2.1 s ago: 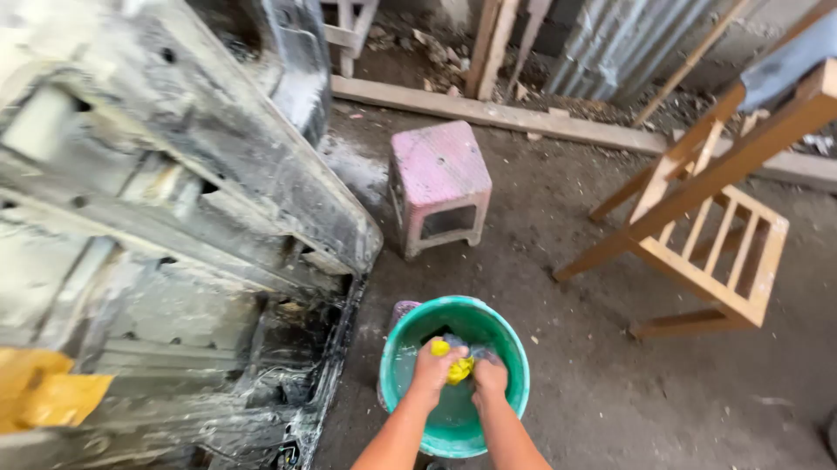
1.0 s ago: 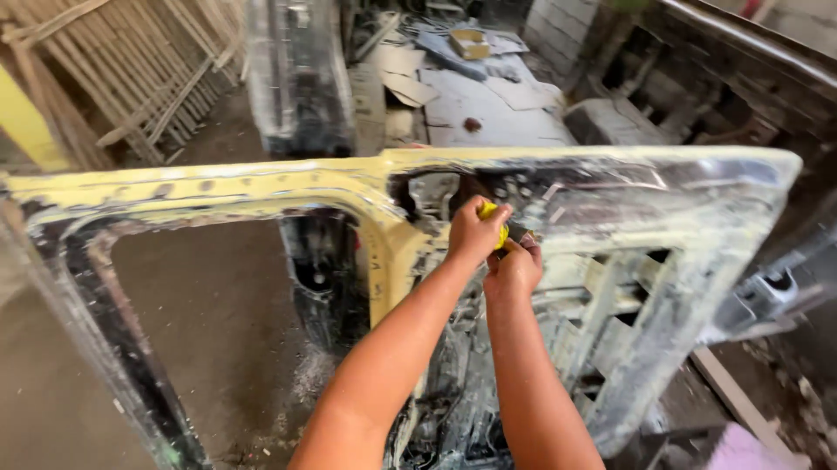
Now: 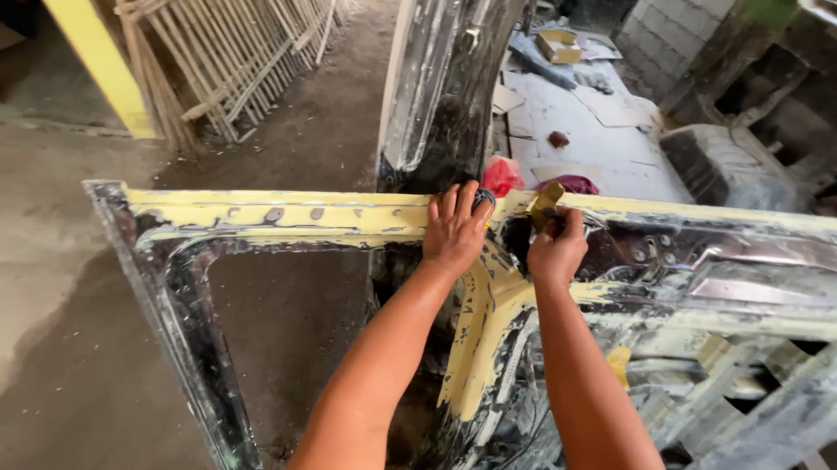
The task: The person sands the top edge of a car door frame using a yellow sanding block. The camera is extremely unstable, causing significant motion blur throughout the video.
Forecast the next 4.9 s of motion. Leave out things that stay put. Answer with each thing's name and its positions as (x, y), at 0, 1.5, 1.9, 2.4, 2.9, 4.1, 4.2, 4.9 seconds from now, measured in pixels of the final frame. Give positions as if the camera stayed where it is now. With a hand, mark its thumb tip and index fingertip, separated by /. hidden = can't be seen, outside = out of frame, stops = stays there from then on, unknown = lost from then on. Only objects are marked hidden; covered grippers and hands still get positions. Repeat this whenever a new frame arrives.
yellow and gray cloth: (483, 202) (205, 175) (207, 178) (199, 179) (196, 183) (195, 183) (192, 182) (242, 194)
tan sandpaper piece: (545, 202) (237, 184) (356, 195) (379, 201) (293, 186) (391, 210) (333, 204) (415, 214)
left hand: (485, 218)/(485, 202) (213, 173)/(197, 168) (216, 175)/(200, 176) (207, 176)/(192, 176) (206, 179)/(189, 178) (204, 180)/(186, 178) (202, 179)/(186, 177) (249, 194)/(235, 188)
right hand: (552, 223)/(555, 211) (221, 238)/(228, 191) (344, 239)/(357, 196) (368, 240)/(371, 202) (277, 236)/(292, 184) (369, 248)/(386, 210) (310, 252)/(321, 207) (387, 239)/(404, 208)

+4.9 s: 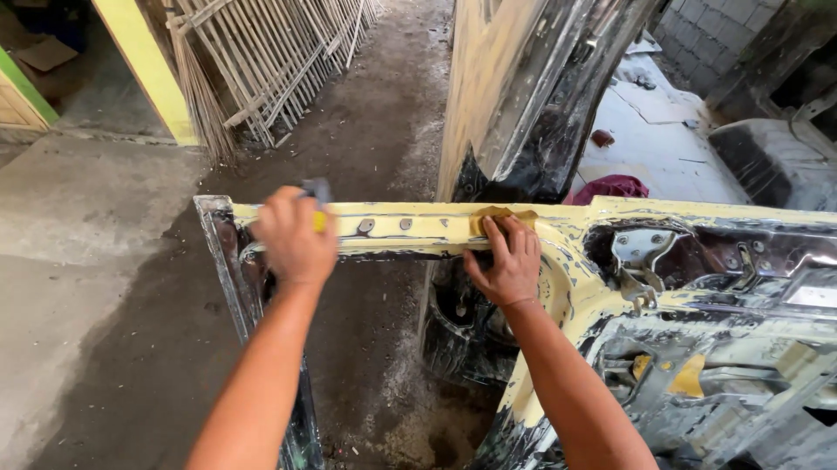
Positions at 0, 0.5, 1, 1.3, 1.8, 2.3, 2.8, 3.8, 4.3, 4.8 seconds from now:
yellow and gray cloth: (318, 210) (501, 200) (348, 188) (342, 193) (341, 198) (343, 197) (376, 207) (466, 217) (401, 211) (400, 212)
tan sandpaper piece: (502, 222) (533, 208) (393, 209) (526, 218) (479, 203) (458, 202) (445, 210) (577, 243) (446, 215) (467, 217)
left hand: (325, 210)/(311, 204) (503, 213)/(497, 208) (358, 187)/(342, 190) (353, 187)/(337, 192) (353, 190)/(336, 191) (354, 191)/(338, 194) (385, 209)/(370, 203) (464, 227)/(462, 215) (410, 204)/(392, 210) (409, 203)/(390, 208)
right hand: (470, 250)/(492, 217) (493, 249)/(514, 212) (372, 271)/(379, 215) (484, 253)/(505, 216) (445, 256)/(472, 205) (430, 252)/(448, 208) (416, 263)/(438, 216) (541, 273)/(574, 246) (427, 271)/(426, 223) (435, 255)/(457, 212)

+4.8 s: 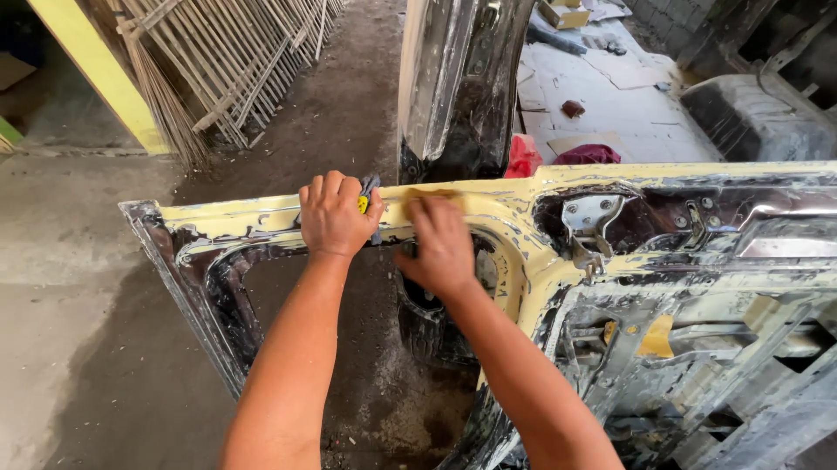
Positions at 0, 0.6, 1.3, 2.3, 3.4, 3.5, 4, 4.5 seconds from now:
yellow and gray cloth: (365, 200) (364, 198) (364, 201) (427, 202) (334, 207) stops
tan sandpaper piece: (433, 201) (415, 199) (406, 201) (533, 219) (377, 205) (385, 207) (370, 204) (388, 201)
left hand: (374, 190)/(354, 196) (373, 189)/(354, 195) (373, 191)/(354, 196) (426, 204)/(421, 188) (343, 202)/(326, 203) stops
right hand: (404, 242)/(421, 196) (388, 260)/(400, 204) (376, 264)/(379, 210) (497, 250)/(526, 215) (355, 270)/(359, 211) (375, 263)/(371, 215) (342, 267)/(348, 210) (356, 265)/(372, 208)

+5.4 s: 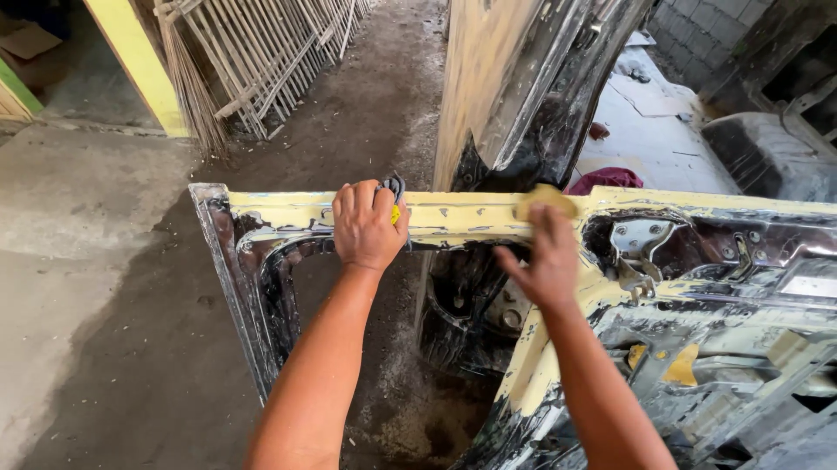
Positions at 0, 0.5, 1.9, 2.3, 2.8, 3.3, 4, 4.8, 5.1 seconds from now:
yellow and gray cloth: (395, 205) (525, 213) (282, 198) (283, 198) (283, 201) (457, 195) (409, 205) (437, 208) (517, 202)
tan sandpaper piece: (545, 205) (565, 204) (325, 199) (469, 201) (373, 201) (540, 208) stops
left hand: (403, 199)/(386, 200) (520, 210)/(515, 206) (291, 190)/(275, 192) (292, 189)/(276, 193) (293, 197)/(278, 195) (456, 203)/(455, 193) (410, 208)/(403, 195) (434, 199)/(431, 171) (496, 203)/(502, 180)
right hand: (498, 250)/(539, 205) (510, 249)/(556, 204) (302, 271)/(305, 207) (432, 239)/(450, 203) (361, 252)/(358, 205) (499, 245)/(532, 205) stops

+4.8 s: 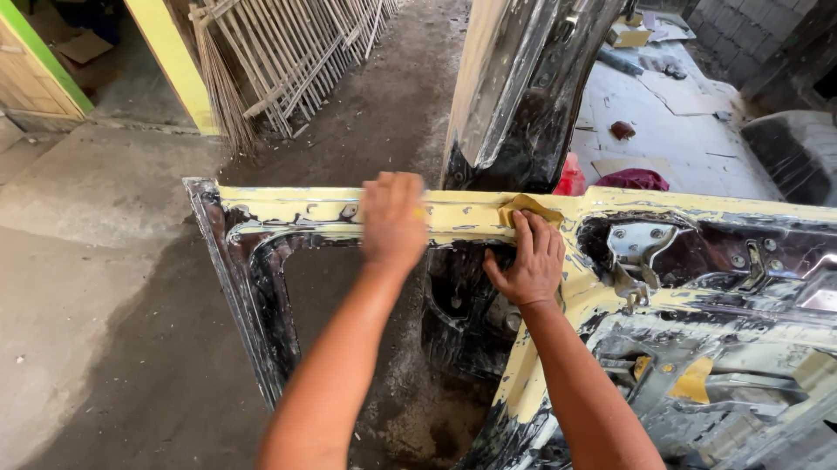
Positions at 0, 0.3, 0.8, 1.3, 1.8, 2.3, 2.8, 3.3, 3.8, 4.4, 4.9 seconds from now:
yellow and gray cloth: (418, 211) (500, 204) (324, 199) (323, 207) (318, 207) (314, 209) (384, 212) (453, 214) stops
tan sandpaper piece: (530, 211) (527, 207) (369, 205) (523, 213) (589, 213) (539, 220) (587, 236) (568, 231) (576, 240) (548, 222) (485, 210)
left hand: (416, 202)/(412, 174) (478, 205)/(484, 182) (328, 197)/(317, 184) (326, 197)/(314, 184) (322, 197)/(311, 186) (322, 202)/(305, 190) (573, 227)/(567, 224) (455, 205)/(444, 204) stops
right hand: (489, 250)/(518, 209) (485, 252)/(513, 209) (356, 267)/(364, 209) (466, 258)/(508, 209) (520, 250)/(572, 209) (506, 264)/(539, 221) (531, 269)/(576, 238) (516, 265)/(560, 235) (534, 282)/(575, 246) (513, 261)/(542, 226) (451, 252)/(464, 210)

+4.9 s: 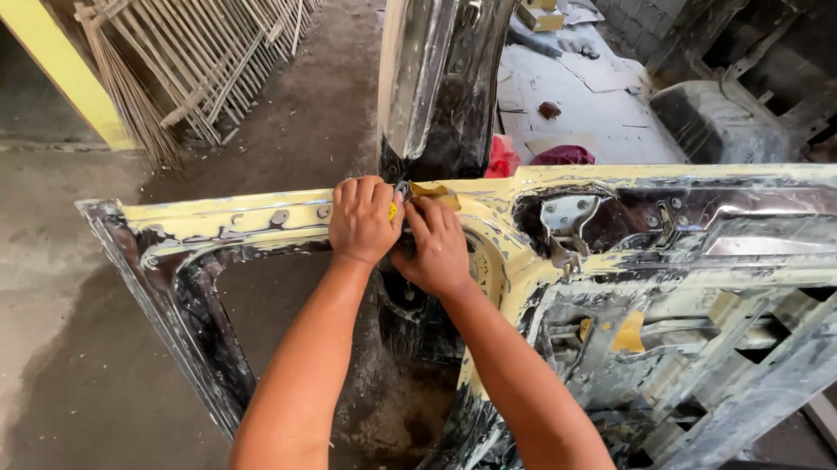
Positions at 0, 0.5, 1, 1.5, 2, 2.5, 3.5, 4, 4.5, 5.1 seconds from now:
yellow and gray cloth: (395, 204) (424, 205) (392, 202) (501, 216) (332, 207) stops
tan sandpaper piece: (433, 197) (524, 215) (527, 217) (524, 215) (509, 200) (490, 187) (491, 189) (513, 186) (502, 185) (479, 180)
left hand: (400, 195)/(387, 195) (426, 198)/(418, 197) (385, 204)/(387, 195) (492, 199)/(492, 189) (333, 194)/(318, 197) stops
right hand: (403, 243)/(412, 199) (486, 251)/(516, 219) (491, 249)/(521, 219) (488, 252)/(517, 221) (446, 237)/(498, 194) (426, 237)/(477, 185) (435, 240)/(474, 193) (470, 222)/(505, 183) (451, 221)/(491, 180) (449, 218)/(475, 179)

